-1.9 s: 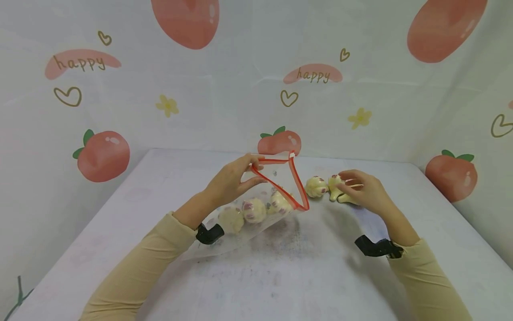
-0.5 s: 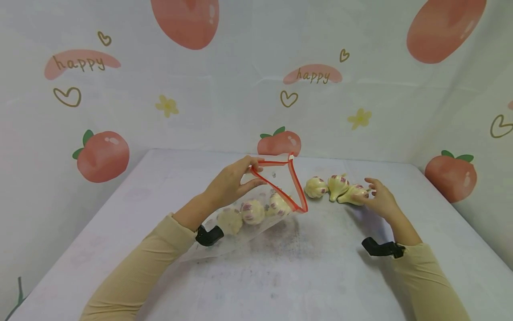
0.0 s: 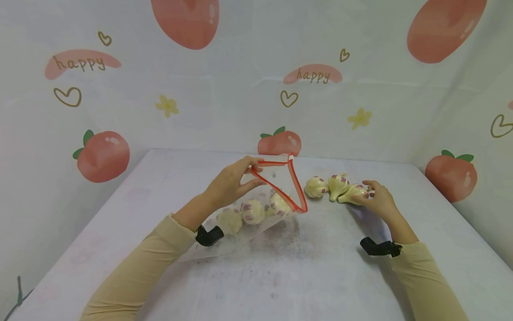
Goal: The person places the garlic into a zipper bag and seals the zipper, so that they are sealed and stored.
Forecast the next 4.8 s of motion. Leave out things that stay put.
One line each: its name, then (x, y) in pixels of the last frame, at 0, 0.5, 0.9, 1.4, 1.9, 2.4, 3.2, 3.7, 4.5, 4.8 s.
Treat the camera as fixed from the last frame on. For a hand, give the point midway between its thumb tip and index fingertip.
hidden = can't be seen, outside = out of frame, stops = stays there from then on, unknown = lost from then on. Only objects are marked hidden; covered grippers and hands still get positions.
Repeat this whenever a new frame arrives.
garlic bulb: (356, 194) (357, 194) (358, 191) (360, 186) (359, 183) (355, 180) (348, 177) (341, 176) (329, 177) (323, 178)
right hand: (357, 189) (357, 190) (362, 187) (363, 183) (362, 180) (358, 177) (350, 174) (342, 175) (329, 177) (324, 178)

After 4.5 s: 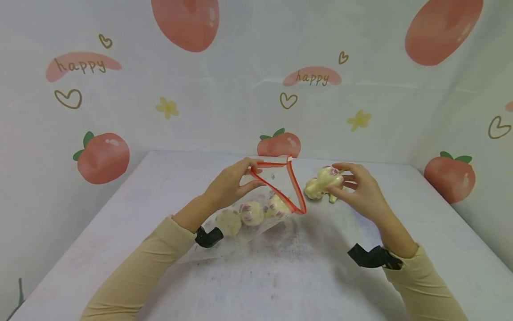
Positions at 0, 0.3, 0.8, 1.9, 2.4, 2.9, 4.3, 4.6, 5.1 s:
garlic bulb: (328, 178) (322, 179) (313, 182) (293, 186) (288, 188) (283, 191) (262, 204) stops
right hand: (329, 178) (324, 180) (313, 182) (293, 187) (289, 189) (286, 191) (271, 201) (272, 200) (283, 191)

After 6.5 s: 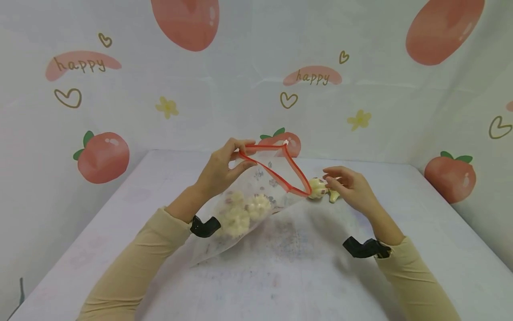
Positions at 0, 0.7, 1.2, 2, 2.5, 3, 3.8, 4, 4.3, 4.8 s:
clear zipper bag with red zipper: (252, 198) (252, 202) (253, 205) (254, 207) stops
garlic bulb: (334, 193) (334, 193) (334, 193) (337, 186) (337, 186) (339, 185) (345, 180) (345, 179) (345, 178) (343, 174)
left hand: (247, 162) (250, 167) (254, 171) stops
right hand: (324, 176) (345, 175) (341, 179) (335, 181) (335, 182) (340, 182) (346, 178) (347, 177) (347, 175) (345, 172)

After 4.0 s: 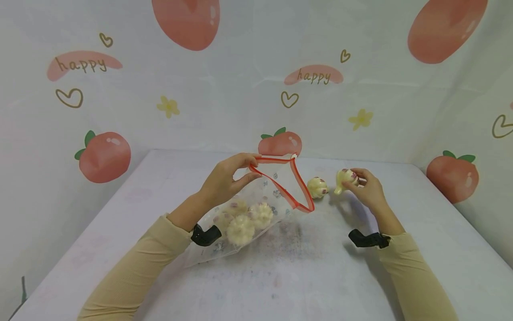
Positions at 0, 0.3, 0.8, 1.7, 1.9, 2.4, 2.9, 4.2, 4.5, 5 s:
garlic bulb: (345, 179) (346, 177) (344, 174) (338, 171) (336, 170) (333, 169) (330, 170) (317, 176) (315, 178) (310, 179)
right hand: (348, 177) (348, 175) (346, 172) (340, 168) (339, 168) (335, 167) (331, 168) (318, 175) (315, 176) (310, 178)

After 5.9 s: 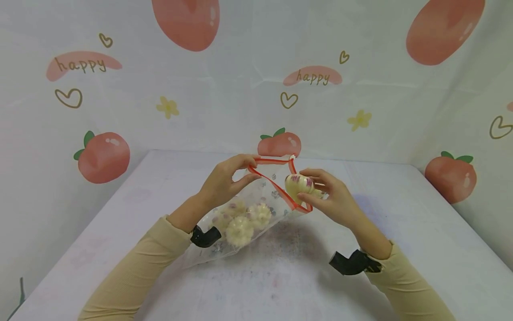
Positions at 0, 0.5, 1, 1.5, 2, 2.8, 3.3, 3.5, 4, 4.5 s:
garlic bulb: (298, 186) (294, 190) (292, 192) (292, 196) (279, 209) stops
right hand: (298, 187) (293, 189) (292, 190) (291, 192) (291, 194) (308, 186) (318, 181) (321, 180) (322, 182) (320, 184)

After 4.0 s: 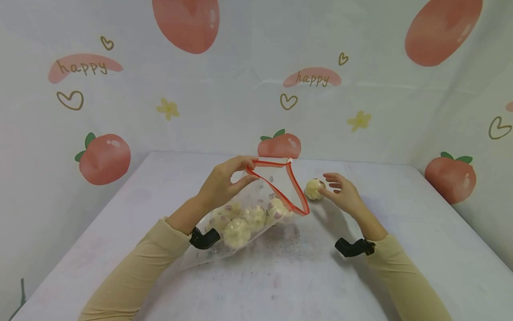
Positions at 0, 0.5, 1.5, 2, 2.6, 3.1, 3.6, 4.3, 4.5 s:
garlic bulb: (315, 189) (315, 189) (316, 188) (316, 188) (316, 189) (319, 186) (323, 184) (328, 180) (328, 179)

